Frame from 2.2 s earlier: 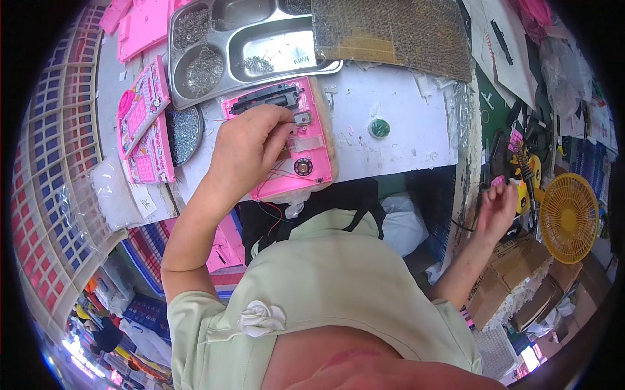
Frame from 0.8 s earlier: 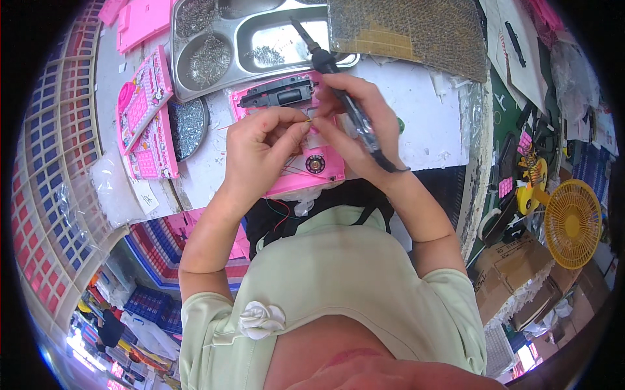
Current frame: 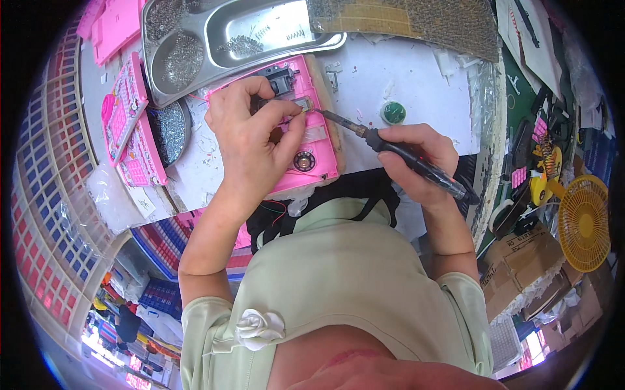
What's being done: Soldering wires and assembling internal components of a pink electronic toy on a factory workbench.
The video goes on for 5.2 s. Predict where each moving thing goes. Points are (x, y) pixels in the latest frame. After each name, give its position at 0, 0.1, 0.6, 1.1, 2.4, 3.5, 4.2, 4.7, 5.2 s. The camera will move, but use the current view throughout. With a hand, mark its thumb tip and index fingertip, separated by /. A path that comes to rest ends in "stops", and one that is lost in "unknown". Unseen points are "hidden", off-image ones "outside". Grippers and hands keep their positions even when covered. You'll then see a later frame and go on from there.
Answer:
black soldering iron: (400, 152) (400, 152) (396, 153) (394, 151) (398, 143) (390, 140) (400, 148) (404, 147) (407, 147)
left hand: (297, 119)/(293, 112) (294, 119)/(290, 111) (294, 119)/(289, 109) (298, 118)/(293, 112) (295, 111)/(289, 108) (297, 110)/(291, 107) (296, 108)/(290, 107) (296, 120)/(293, 107) (259, 118)/(244, 97)
right hand: (379, 154)/(382, 130) (378, 153)/(381, 129) (373, 154)/(378, 131) (373, 154)/(376, 130) (375, 148)/(379, 121) (365, 144)/(370, 120) (377, 152)/(382, 127) (380, 152)/(387, 127) (385, 151)/(393, 127)

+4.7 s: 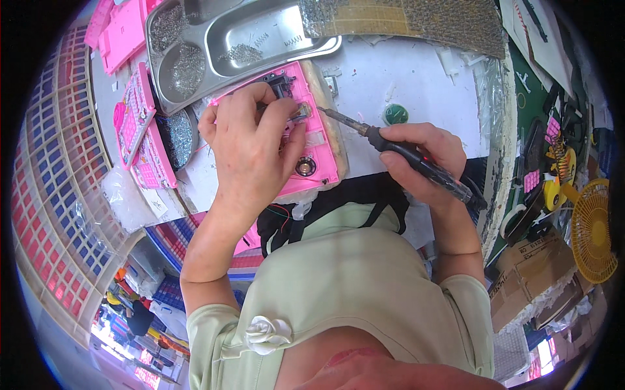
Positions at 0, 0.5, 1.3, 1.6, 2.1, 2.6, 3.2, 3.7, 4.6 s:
black soldering iron: (403, 151) (408, 151) (312, 98) (263, 95) (277, 93) (272, 95) (382, 143) (353, 151) (356, 153)
left hand: (297, 125)/(292, 113) (261, 125)/(244, 105) (256, 113)/(251, 105) (263, 117)/(261, 109) (260, 121)/(262, 115) (255, 117)/(261, 114) (265, 118)/(257, 119) stops
right hand: (379, 156)/(386, 131) (385, 155)/(392, 130) (285, 132)/(276, 76) (258, 114)/(221, 77) (267, 113)/(232, 74) (268, 109)/(232, 79) (359, 144)/(367, 113) (333, 151)/(327, 131) (340, 152)/(327, 134)

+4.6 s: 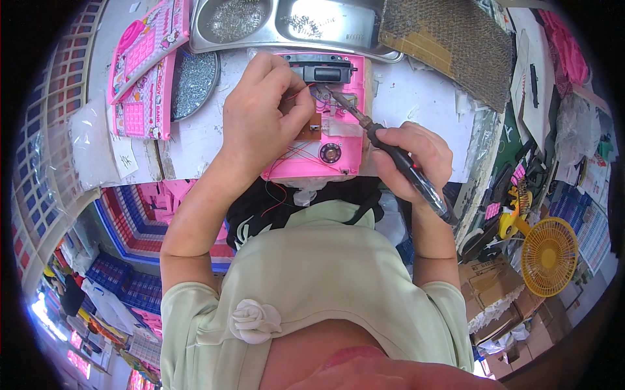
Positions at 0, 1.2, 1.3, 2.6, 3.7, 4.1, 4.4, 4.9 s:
black soldering iron: (394, 153) (389, 143) (390, 144) (444, 166) (450, 174) (454, 171) (446, 171) (405, 141)
thin red wire: (311, 86) (311, 87) (311, 86) (297, 87) stops
left hand: (304, 91)/(297, 90) (304, 90)/(298, 88) (304, 90)/(298, 88) (192, 55)/(163, 12) (140, 14)/outside (297, 142)/(310, 112) (331, 134)/(340, 123) (322, 125)/(320, 120)
right hand: (373, 149)/(380, 129) (365, 139)/(374, 121) (365, 140)/(375, 122) (423, 159)/(440, 143) (432, 170)/(447, 154) (440, 165)/(458, 151) (429, 164)/(448, 150) (376, 148)/(387, 115)

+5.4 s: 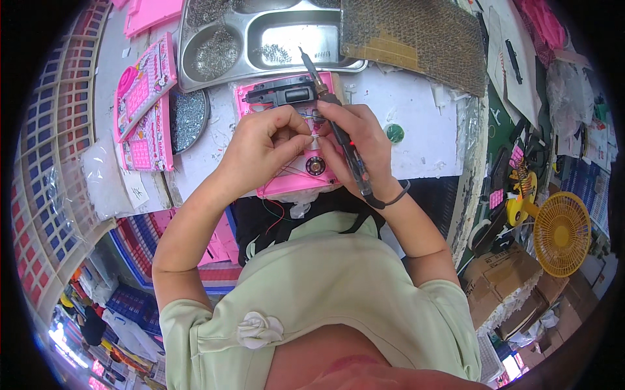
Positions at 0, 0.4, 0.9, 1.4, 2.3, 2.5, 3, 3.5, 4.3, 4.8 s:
black soldering iron: (337, 125) (337, 124) (410, 179) (385, 184) (392, 183) (394, 183) (391, 184) (386, 186) (531, 236) (527, 197)
left hand: (306, 141)/(301, 138) (305, 139)/(303, 136) (307, 154)/(308, 147) (304, 156)/(307, 149) (304, 156)/(306, 148) (303, 159)/(308, 150) (303, 160)/(309, 151) (303, 160)/(308, 152) (297, 154)/(302, 148) (288, 169)/(301, 149)
right hand: (324, 137)/(321, 104) (322, 137)/(319, 106) (393, 185)/(396, 165) (366, 188)/(363, 174) (374, 187)/(374, 170) (378, 188)/(378, 171) (370, 188)/(368, 174) (367, 188)/(363, 172) (531, 228)/(534, 229) (450, 169)/(453, 153)

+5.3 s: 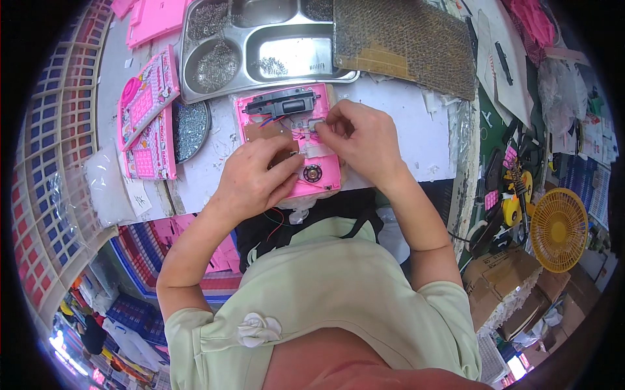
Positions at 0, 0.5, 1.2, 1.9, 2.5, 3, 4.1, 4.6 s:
pink plastic back cover: hidden hidden hidden hidden hidden hidden (304, 123) (290, 141)
left hand: (288, 177)/(301, 157) (312, 151)/(316, 129) (308, 144)/(314, 127) (301, 133)/(307, 121) (296, 142)/(303, 130) (282, 135)/(284, 117) (290, 143)/(259, 92) (276, 160)/(249, 118)
right hand: (321, 128)/(332, 123) (325, 125)/(336, 121) (333, 123)/(342, 122) (365, 98)/(374, 102) unknown

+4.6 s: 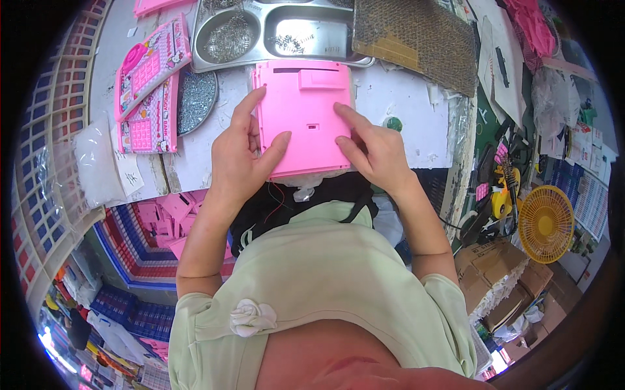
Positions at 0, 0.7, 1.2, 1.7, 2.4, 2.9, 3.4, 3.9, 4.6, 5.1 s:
left hand: (285, 136)/(259, 93) (213, 115)/(207, 106) (199, 105)/(196, 107) (211, 118)/(207, 119) (263, 90)/(249, 97) (264, 94)/(251, 99) (245, 95)/(240, 93) (258, 94)/(249, 95) (255, 96)/(244, 90) (195, 102)/(191, 101)
right hand: (338, 140)/(339, 103) (340, 141)/(333, 104) (227, 88)/(220, 83) (208, 88)/(209, 85) (348, 64)/(349, 56) (345, 70)/(348, 62) (342, 65)/(342, 58) (343, 63)/(342, 55) (338, 121)/(336, 110) (377, 77)/(380, 57)

